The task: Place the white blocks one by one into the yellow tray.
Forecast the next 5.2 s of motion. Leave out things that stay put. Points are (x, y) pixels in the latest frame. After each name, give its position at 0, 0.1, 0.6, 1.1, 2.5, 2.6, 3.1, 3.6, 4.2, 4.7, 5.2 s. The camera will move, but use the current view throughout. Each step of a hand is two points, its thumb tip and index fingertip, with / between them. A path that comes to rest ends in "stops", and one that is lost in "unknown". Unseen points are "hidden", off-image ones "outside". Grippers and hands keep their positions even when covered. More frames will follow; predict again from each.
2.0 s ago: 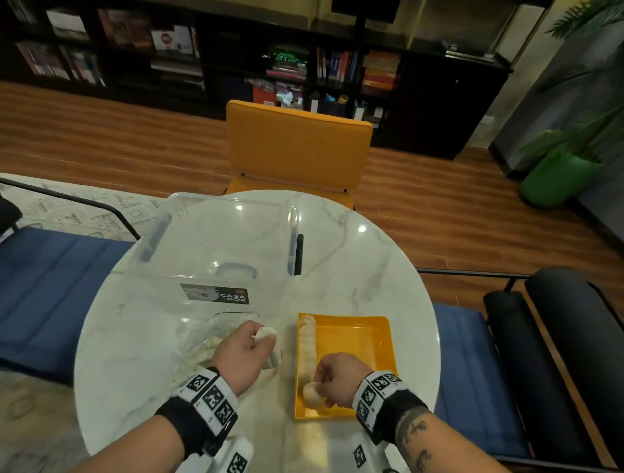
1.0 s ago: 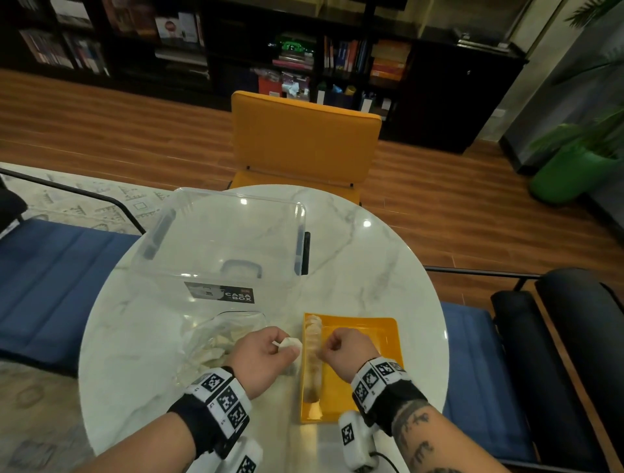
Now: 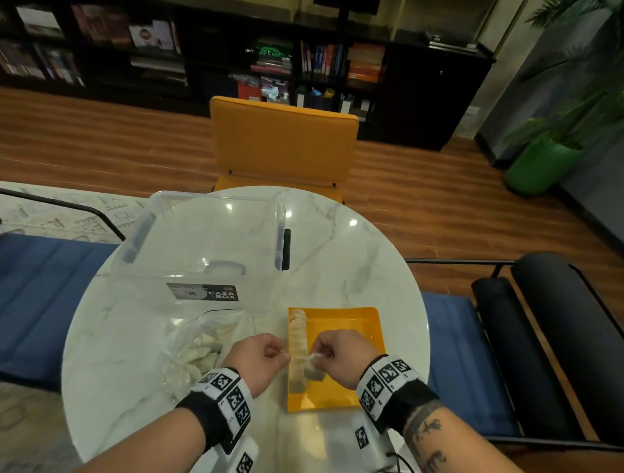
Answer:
white block: (313, 368) (310, 387) (299, 393) (298, 397) (298, 397) (298, 397) hidden hidden hidden hidden hidden
white block: hidden hidden hidden hidden (315, 359) (310, 383) (300, 398) (295, 403) stops
clear plastic bag of white blocks: (203, 352) (203, 352) (203, 352) (203, 352) (203, 352) (203, 352) (203, 352) (203, 352) (208, 346) (223, 353) (223, 357)
left hand: (289, 352)/(286, 346) (290, 359)/(284, 349) (290, 368)/(286, 355) (291, 362)/(285, 356) (289, 354)/(296, 343) (289, 358)/(295, 339) (291, 364)/(295, 337) (292, 366)/(295, 339) (256, 332)/(263, 324) (199, 369)/(209, 348) (198, 326)/(201, 322)
right hand: (313, 358)/(312, 358) (309, 378)/(307, 372) (301, 376)/(299, 370) (303, 373)/(304, 365) (316, 351)/(315, 353) (315, 371)/(307, 372) (307, 386)/(300, 385) (308, 383)/(317, 368) (307, 401)/(308, 405) stops

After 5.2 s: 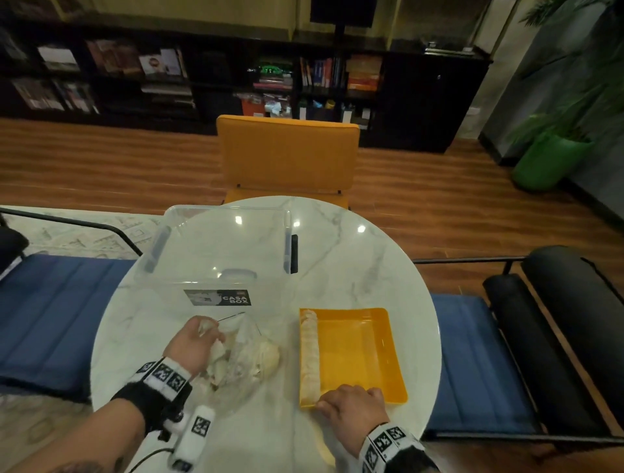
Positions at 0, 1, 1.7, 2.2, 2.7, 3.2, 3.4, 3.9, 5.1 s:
white block: hidden hidden (301, 337) (323, 343) (327, 332) (327, 329) (326, 328) (324, 324) hidden
clear plastic bag of white blocks: (239, 359) (241, 360) (219, 344) stops
left hand: (214, 330)/(217, 326) (223, 353)/(218, 356) (298, 332)/(304, 326) (324, 339)/(320, 332) (304, 324)/(292, 313) (306, 332)/(298, 321) (306, 332)/(298, 320) (305, 332)/(298, 319) (311, 299)/(311, 303)
right hand: (320, 399)/(323, 404) (321, 400)/(323, 405) (308, 360)/(309, 323) (326, 332)/(324, 335) (332, 331)/(334, 329) (325, 328)/(338, 324) (328, 328)/(332, 325) (328, 321)/(332, 322) (335, 305)/(337, 306)

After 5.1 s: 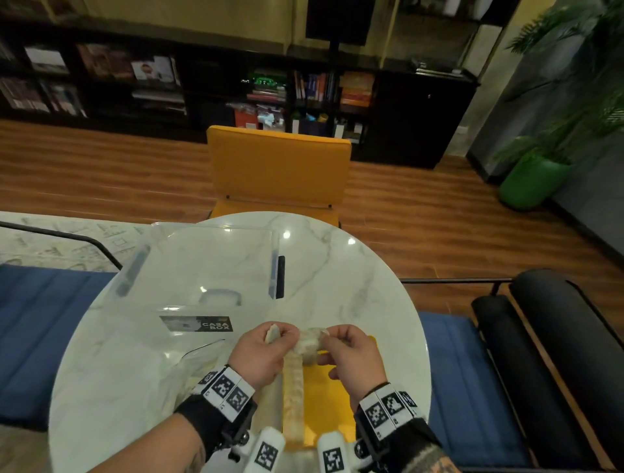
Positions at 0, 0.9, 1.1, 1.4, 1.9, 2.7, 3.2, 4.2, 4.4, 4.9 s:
white block: (309, 343) (315, 355) (323, 368) (314, 379) (310, 358) hidden hidden hidden (309, 360) (309, 360)
white block: (272, 335) (289, 353) (272, 355) (274, 369) (276, 369) (287, 355) (311, 353) (310, 358) (326, 379) (311, 365)
left hand: (296, 331)/(296, 335) (313, 356)/(312, 358) (290, 354)/(286, 358) (290, 372)/(283, 364) (291, 373)/(283, 363) (301, 365)/(288, 350) (310, 362)/(311, 351) (297, 364)/(294, 366) (279, 363)/(276, 369) (289, 379)/(280, 369)
right hand: (321, 337)/(323, 338) (313, 350)/(312, 344) (322, 362)/(326, 365) (316, 368)/(319, 366) (319, 347)/(314, 342) (282, 356)/(282, 349) (322, 348)/(321, 356) (313, 350)/(313, 351) (324, 373)/(323, 375) (322, 357)/(314, 356)

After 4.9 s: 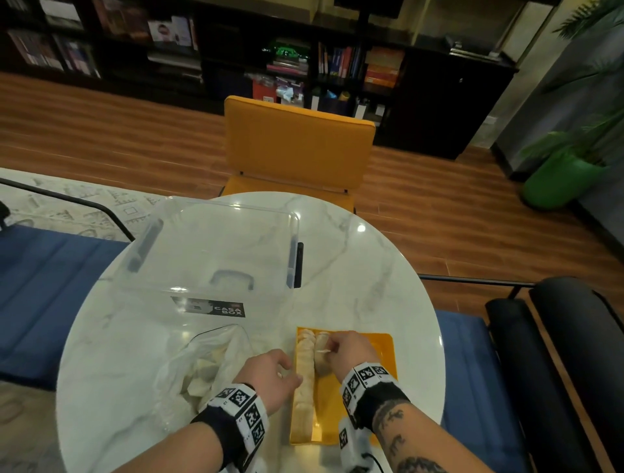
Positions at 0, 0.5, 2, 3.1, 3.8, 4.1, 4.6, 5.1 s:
clear plastic bag of white blocks: (201, 374) (201, 374) (201, 374) (201, 374) (201, 374) (222, 390) (229, 385) (228, 393)
left hand: (302, 373)/(292, 361) (302, 373)/(293, 363) (325, 385)/(325, 366) (299, 381)/(298, 351) (194, 341)/(209, 336) (225, 401)/(232, 362) (220, 383)/(223, 385) (221, 372)/(208, 368)
right hand: (335, 352)/(327, 349) (329, 345)/(335, 345) (328, 371)/(327, 370) (327, 357)/(327, 352) (320, 449)/(320, 439) (322, 445)/(318, 436) (325, 449)/(318, 434) (318, 438)/(323, 439)

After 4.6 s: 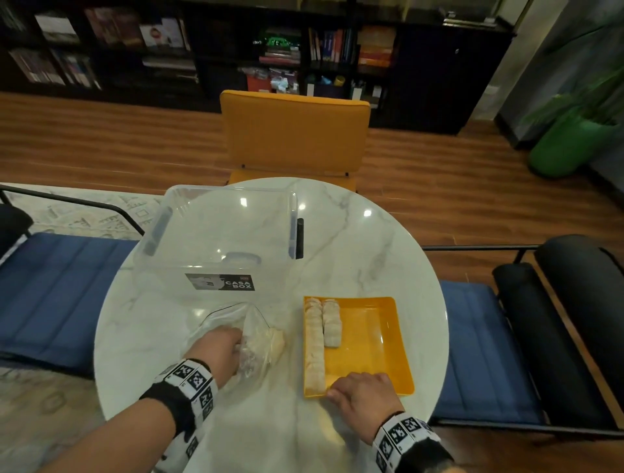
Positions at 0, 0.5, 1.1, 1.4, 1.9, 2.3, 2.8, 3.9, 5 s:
white block: hidden hidden (224, 338) (250, 329) (303, 329) (323, 314) (334, 309) (333, 348) hidden
white block: hidden hidden (223, 313) (249, 303) (303, 309) (287, 313) (296, 316) hidden (303, 315)
clear plastic bag of white blocks: (244, 343) (243, 350) (217, 334) stops
left hand: (237, 348)/(239, 349) (237, 338)/(224, 334) (220, 291)/(221, 309) (237, 282)/(253, 289) (296, 283)/(307, 297) (294, 293)/(297, 304) (320, 303)/(319, 303) (311, 335)/(304, 322) (295, 281)/(306, 303)
right hand: (334, 392)/(330, 388) (329, 389)/(335, 392) (329, 389)/(333, 392) (327, 379)/(331, 385) (301, 330)/(311, 338) (329, 311)/(337, 316) (336, 308)/(338, 306) (337, 341)/(335, 336) (300, 320)/(308, 315)

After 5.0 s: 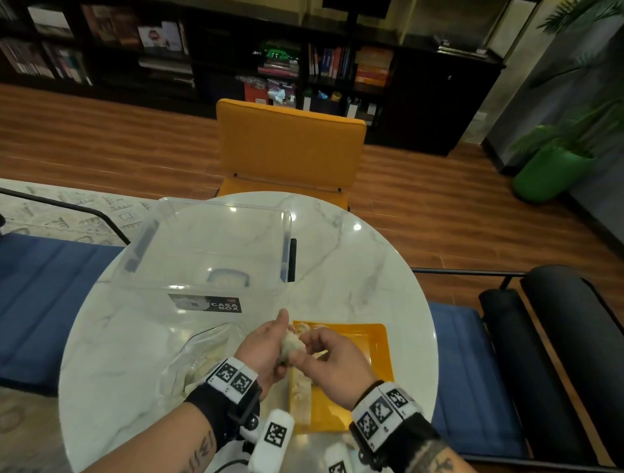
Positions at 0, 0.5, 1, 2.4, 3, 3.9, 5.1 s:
white block: (292, 346) (312, 338) (324, 340) (320, 380) (318, 384) hidden hidden
white block: hidden hidden (305, 330) (281, 334) (296, 331) (325, 399) (318, 397)
white block: hidden hidden hidden (273, 363) (287, 363) hidden (289, 353)
left hand: (285, 308)/(295, 331) (297, 307)/(310, 344) (315, 333)/(315, 335) (278, 331)/(280, 341) (296, 324)/(297, 337) (301, 382)/(289, 351) (281, 324)/(291, 337)
right hand: (289, 353)/(297, 345) (314, 333)/(326, 348) (320, 333)/(323, 322) (327, 365)/(322, 359) (302, 328)/(306, 331) (329, 389)/(322, 387) (293, 362)/(296, 349)

